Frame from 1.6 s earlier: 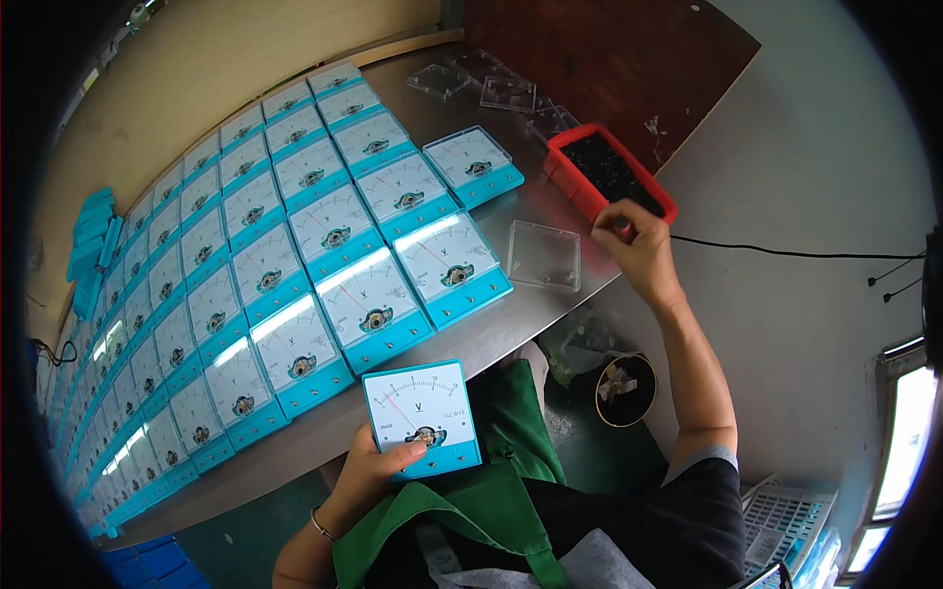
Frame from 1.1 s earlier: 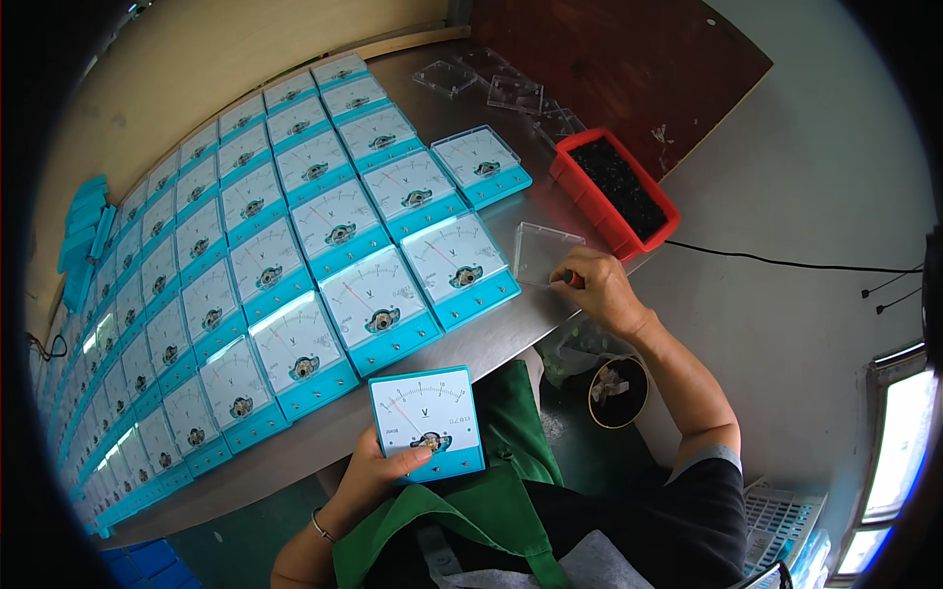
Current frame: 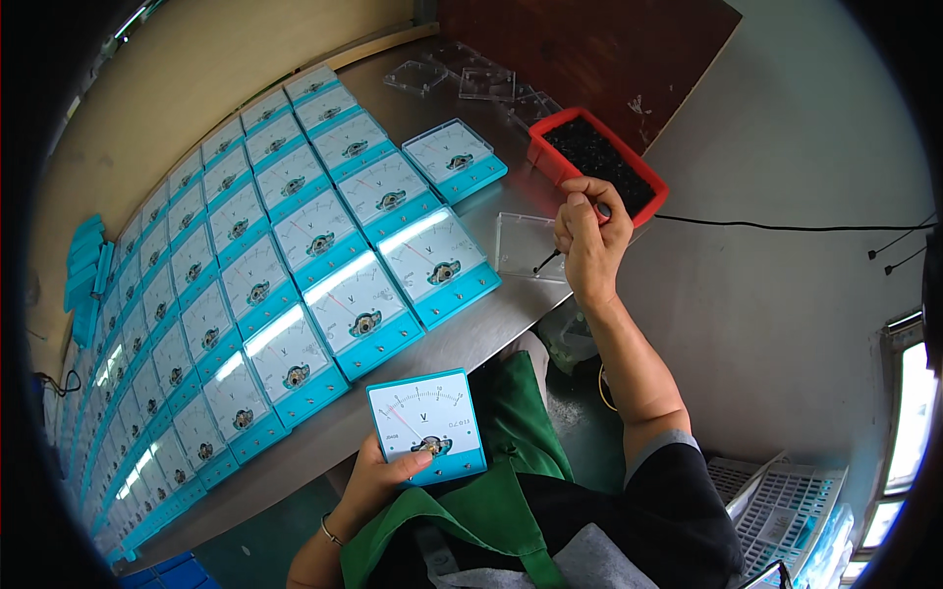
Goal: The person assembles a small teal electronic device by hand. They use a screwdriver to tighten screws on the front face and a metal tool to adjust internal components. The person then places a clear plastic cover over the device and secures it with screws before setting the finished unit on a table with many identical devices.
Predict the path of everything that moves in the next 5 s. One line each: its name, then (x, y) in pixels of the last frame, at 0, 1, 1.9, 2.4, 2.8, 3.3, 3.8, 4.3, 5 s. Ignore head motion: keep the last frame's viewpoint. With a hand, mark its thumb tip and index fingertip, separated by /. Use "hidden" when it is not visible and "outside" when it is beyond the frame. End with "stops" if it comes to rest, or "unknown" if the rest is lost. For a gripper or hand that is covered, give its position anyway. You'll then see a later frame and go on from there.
teal voltmeter with white dial: (427, 428) (408, 426) (409, 415) (411, 423) (427, 422) (418, 423) (419, 424) (422, 422) (404, 426)
red-handled screwdriver: (581, 230) (566, 242) (460, 386) (481, 378) (471, 419) (432, 431) (444, 435) (442, 431) (541, 345)
clear plastic cover: (530, 247) (531, 245) (407, 388) (415, 399) (430, 399) (421, 399) (423, 401) (425, 400) (413, 406)
left hand: (429, 456)/(425, 422) (407, 457)/(406, 420) (340, 412)/(400, 397) (408, 451)/(416, 413) (414, 442)/(427, 415) (407, 442)/(422, 418) (411, 443)/(422, 415) (413, 442)/(422, 416) (395, 449)/(406, 419)
right hand: (575, 194)/(567, 190) (552, 253)/(542, 212) (446, 441)/(412, 379) (459, 412)/(432, 357) (479, 420)/(460, 390) (435, 426)/(416, 395) (430, 486)/(437, 425) (430, 467)/(438, 407) (519, 364)/(521, 348)

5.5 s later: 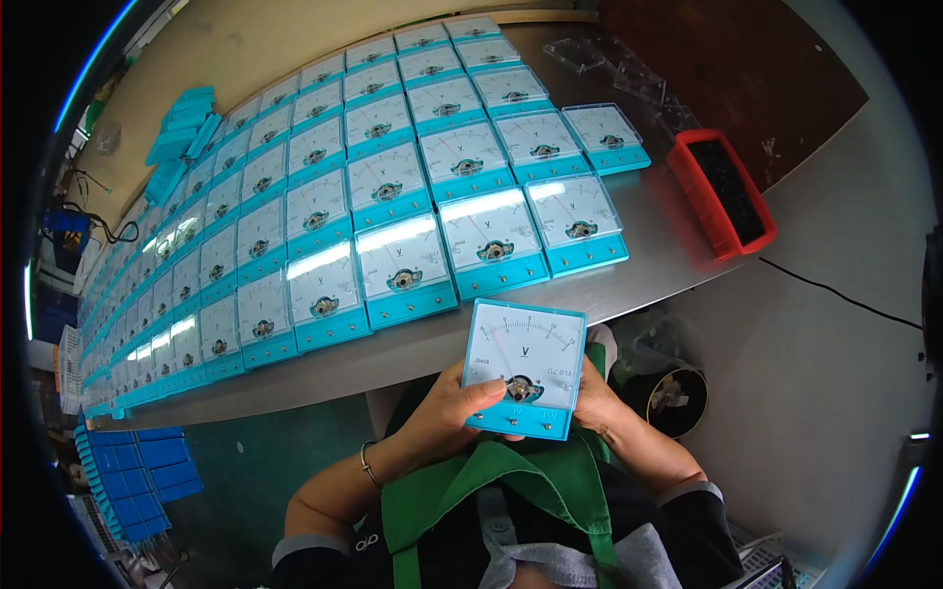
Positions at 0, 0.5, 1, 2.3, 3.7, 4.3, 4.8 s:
teal voltmeter with white dial: (523, 368) (521, 369) (482, 342) (184, 389) (398, 368) (449, 360) (476, 372)
red-handled screwdriver: (634, 332) (601, 348) (571, 361) hidden hidden hidden (540, 395)
clear plastic cover: (525, 355) (522, 356) (482, 330) hidden hidden (427, 351) (462, 375)
teal plastic back case: hidden hidden hidden (176, 120) (578, 448) (504, 346) (503, 365)
left hand: (503, 384)/(519, 364) (500, 385)/(517, 369) (467, 378)/(480, 335) (184, 427)/(190, 352) (359, 406)/(388, 275) (459, 391)/(447, 284) (501, 449)/(472, 322)
right hand: (527, 386)/(522, 374) (524, 397)/(523, 390) (563, 367)/(529, 352) (177, 142)/(164, 125) (592, 472)/(542, 406) (540, 394)/(512, 300) (517, 451)/(510, 329)

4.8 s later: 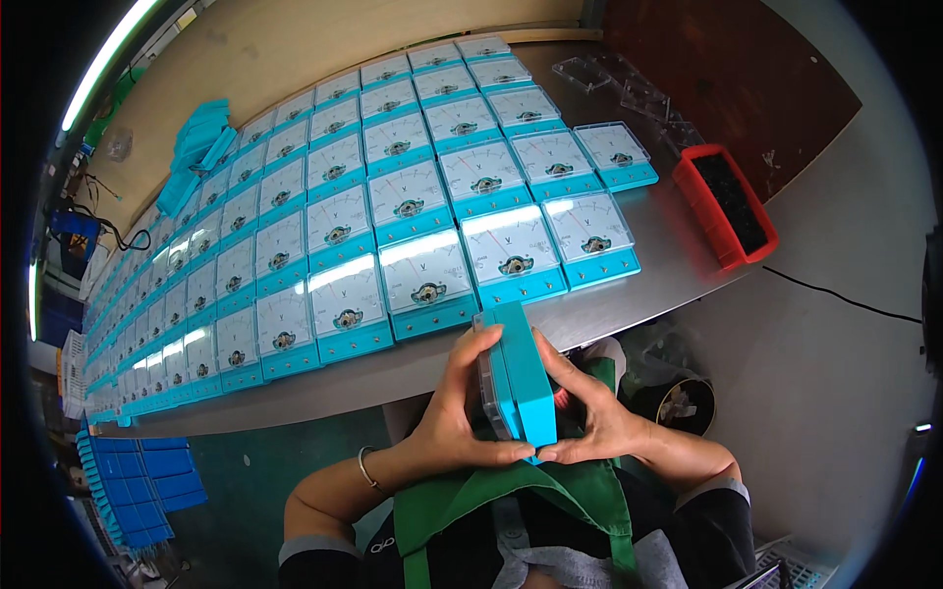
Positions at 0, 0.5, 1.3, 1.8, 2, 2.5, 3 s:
teal voltmeter with white dial: (502, 380) (525, 362) (675, 245) (650, 223) stops
red-handled screwdriver: (561, 401) (612, 392) (724, 282) (717, 241) (703, 273) (690, 288) hidden
clear plastic cover: (489, 383) (513, 379) (672, 233) (647, 212) stops
teal plastic back case: (528, 373) (536, 343) (679, 261) (652, 234) stops
left hand: (525, 454)/(497, 333) (526, 398)/(454, 284) (482, 388)/(484, 364) (443, 403)/(457, 395) (440, 411)/(454, 399) (439, 424)/(456, 408) (463, 412)/(484, 386)
right hand: (539, 456)/(532, 339) (568, 401)/(593, 337) (700, 245)/(695, 235) (698, 226)/(707, 206) (697, 271)/(701, 254) (685, 290)/(685, 267) (674, 200)/(672, 180)

